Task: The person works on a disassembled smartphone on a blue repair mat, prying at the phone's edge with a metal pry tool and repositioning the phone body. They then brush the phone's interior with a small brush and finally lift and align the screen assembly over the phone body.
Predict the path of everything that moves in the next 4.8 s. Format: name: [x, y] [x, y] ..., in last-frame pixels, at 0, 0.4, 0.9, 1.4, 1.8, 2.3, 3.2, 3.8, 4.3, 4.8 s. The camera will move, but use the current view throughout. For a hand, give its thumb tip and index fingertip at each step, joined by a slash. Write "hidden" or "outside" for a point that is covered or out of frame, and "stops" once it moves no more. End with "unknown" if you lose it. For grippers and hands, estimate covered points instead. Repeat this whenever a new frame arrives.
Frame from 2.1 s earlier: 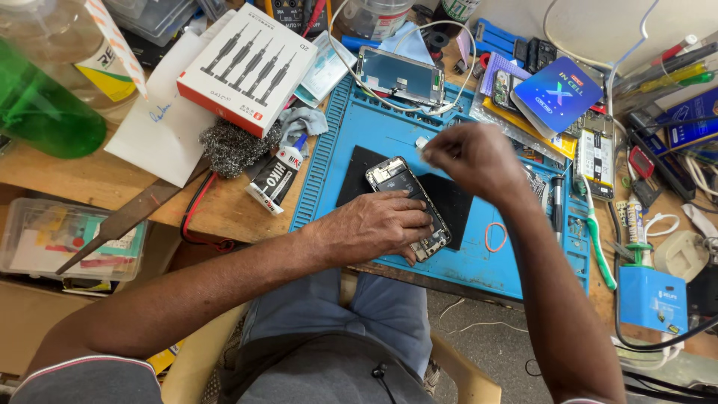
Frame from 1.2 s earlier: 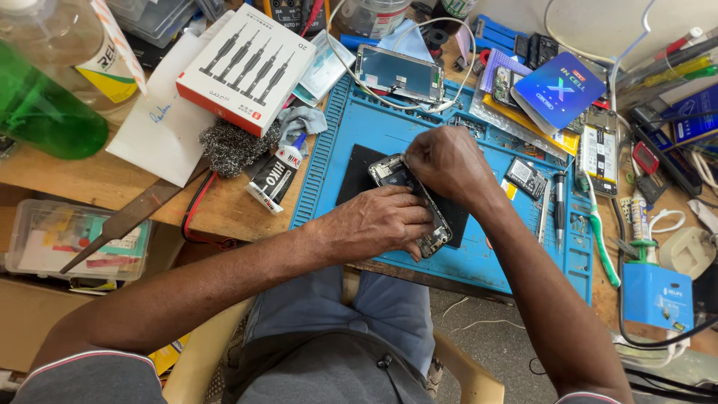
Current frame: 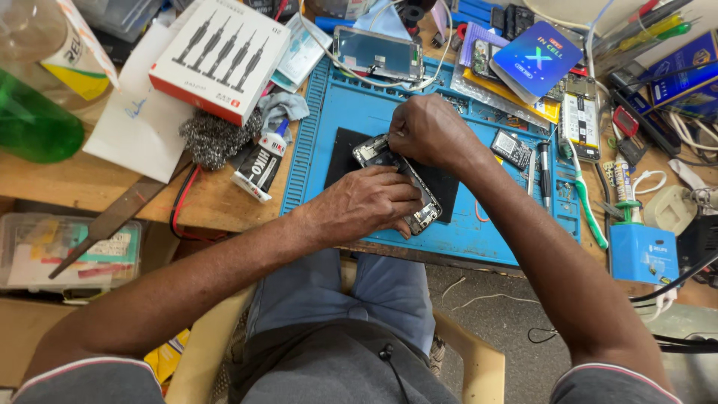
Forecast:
opened smartphone body: [398, 183] [401, 179] [407, 172] [411, 180] [402, 169] [399, 176] [409, 158] [368, 142] [378, 112] [378, 111]
thin metal tweezer-like pry tool: [532, 173] [532, 173] [532, 173] [532, 173] [532, 173] [532, 173] [532, 173] [558, 222] [467, 194] [447, 184]
small crumpled grey wipe: [392, 137] hidden hidden hidden [430, 116] [472, 134] stops
left hand: [406, 238]/[417, 206] [406, 235]/[418, 203] [415, 226]/[425, 196] [411, 205]/[429, 193] [427, 254]/[441, 205] [387, 236]/[395, 197] [382, 170]/[401, 153] [308, 107]/[356, 77] [342, 62]/[392, 53] [359, 69]/[398, 52]
right hand: [399, 140]/[405, 138] [399, 134]/[405, 131] [401, 122]/[398, 120] [388, 145]/[379, 134] [430, 130]/[443, 127] [405, 224]/[424, 169] [536, 215]/[548, 192] [561, 214]/[574, 191] [437, 187]/[441, 168] [415, 174]/[411, 162]

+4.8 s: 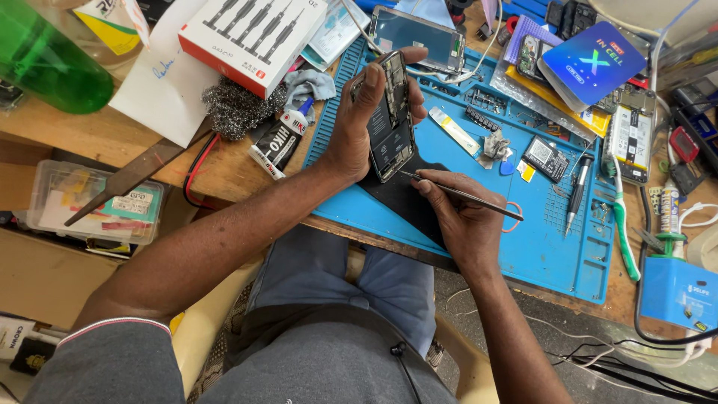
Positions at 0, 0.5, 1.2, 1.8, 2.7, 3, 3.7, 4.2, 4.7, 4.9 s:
opened smartphone body: [388, 117] [384, 115] [383, 115] [380, 115] [394, 113] [402, 109] [414, 100] stops
thin metal tweezer-like pry tool: [462, 195] [445, 218] [431, 216] [435, 215] [442, 213] [461, 198] [468, 197] [470, 196] [471, 184] [474, 175]
left hand: [369, 72]/[420, 54] [360, 71]/[410, 55] [355, 75]/[410, 58] [348, 64]/[404, 52] [382, 49]/[420, 52] [406, 40]/[436, 54] [437, 33]/[451, 61] [437, 24]/[451, 63] [436, 14]/[448, 65] [439, 15]/[448, 66]
right hand: [423, 185]/[421, 172] [416, 196]/[410, 185] [406, 199]/[402, 187] [408, 189]/[409, 181] [423, 185]/[421, 173] [429, 177]/[430, 165] [430, 172]/[432, 163] [436, 171]/[430, 158] [440, 160]/[436, 150] [441, 160]/[437, 150]

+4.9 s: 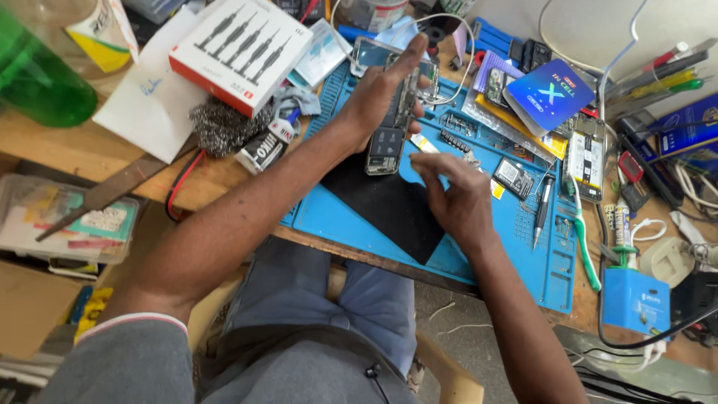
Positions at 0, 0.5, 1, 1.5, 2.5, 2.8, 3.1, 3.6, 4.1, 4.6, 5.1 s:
opened smartphone body: [393, 114] [389, 124] [372, 126] [373, 124] [389, 148] [389, 151] [388, 152] [388, 153] [389, 152] [389, 150] [400, 177]
thin metal tweezer-like pry tool: [449, 184] [433, 198] [417, 207] [419, 193] [414, 227] [411, 234] [412, 236] [413, 235] [413, 237] [410, 240] [511, 243]
left hand: [416, 43]/[425, 88] [378, 65]/[430, 85] [336, 69]/[403, 84] [338, 66]/[402, 82] [396, 84]/[433, 111] [395, 84]/[425, 106] [397, 85]/[427, 108] [395, 88]/[426, 109] [396, 87]/[426, 109] [396, 86]/[426, 107] [436, 132]/[429, 134]
right hand: [419, 173]/[416, 164] [397, 181]/[396, 176] [381, 193]/[381, 185] [382, 184]/[380, 175] [375, 212]/[366, 202] [372, 216]/[361, 204] [373, 220]/[363, 209] [375, 217]/[363, 206] [373, 223]/[362, 211] [373, 223]/[361, 215] [471, 218]/[470, 207]

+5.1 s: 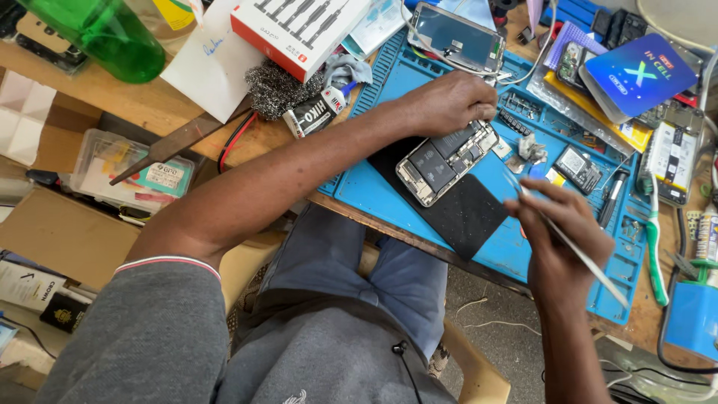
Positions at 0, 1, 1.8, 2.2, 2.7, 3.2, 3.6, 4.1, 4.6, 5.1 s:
opened smartphone body: [447, 159] [441, 154] [443, 150] stops
thin metal tweezer-like pry tool: [567, 239] [486, 218] [481, 220] [483, 218] [484, 217] [481, 217] [483, 211] stops
left hand: [493, 113]/[484, 115] [401, 230]/[410, 191] [411, 250]/[416, 186] [411, 253]/[415, 189] [410, 251]/[417, 190] [410, 252]/[417, 191] [409, 252]/[416, 192] [403, 257]/[414, 193] stops
right hand: [523, 208]/[524, 196] [460, 219]/[448, 191] [428, 188]/[420, 173] [426, 196]/[415, 173] [430, 191]/[420, 171] [428, 193]/[417, 171] [427, 197]/[413, 173] [430, 199]/[413, 175] [427, 196]/[415, 175] [430, 190]/[421, 166]

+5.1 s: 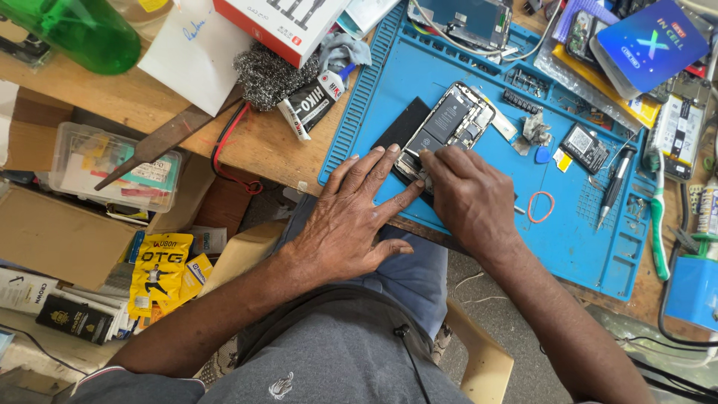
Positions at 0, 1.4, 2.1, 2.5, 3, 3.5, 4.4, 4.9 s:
opened smartphone body: [444, 135] [444, 138] [444, 135] [442, 134] [419, 162] stops
thin metal tweezer-like pry tool: [494, 194] [514, 173] [523, 166] [525, 160] [508, 196] [505, 198] [516, 183] [517, 183]
left hand: [411, 249]/[421, 181] [411, 248]/[426, 176] [411, 247]/[425, 176] [450, 212]/[427, 134] [414, 213]/[415, 139] stops
right hand: [435, 178]/[425, 154] [448, 151]/[437, 131] [458, 136]/[446, 121] [461, 130]/[452, 114] [449, 159]/[439, 137] stops

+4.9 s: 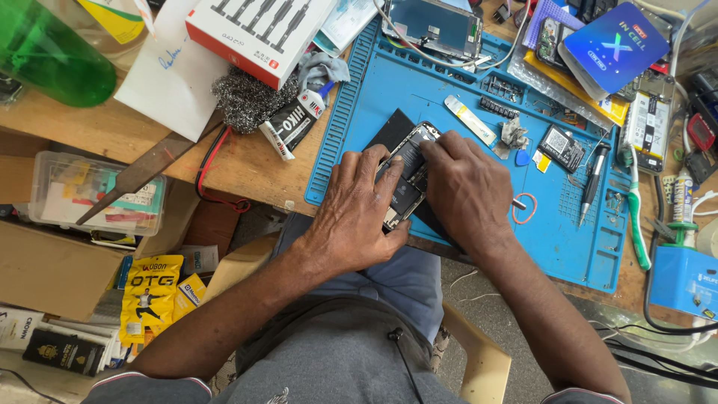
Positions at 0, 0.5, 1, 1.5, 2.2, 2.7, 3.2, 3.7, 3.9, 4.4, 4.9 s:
thin metal tweezer-like pry tool: [498, 192] [504, 189] [500, 189] [499, 187] [495, 193] [497, 191] [500, 190] [498, 191] [499, 190] [506, 190] [545, 208]
left hand: [403, 225]/[398, 158] [403, 226]/[396, 159] [403, 225]/[396, 160] [404, 225]/[398, 159] [402, 225]/[396, 160] [403, 225]/[397, 160] [404, 224]/[398, 159] [404, 224]/[398, 159] [404, 223]/[398, 159] [406, 227]/[397, 159] [406, 137]/[393, 129]
right hand: [432, 166]/[421, 153] [440, 159]/[429, 144] [438, 159]/[427, 144] [441, 158]/[431, 142] [436, 150]/[430, 139] [441, 160]/[429, 139] [445, 154]/[434, 136] [440, 159]/[427, 140] [438, 160]/[425, 141] [445, 150]/[435, 139] [520, 190]/[523, 173]

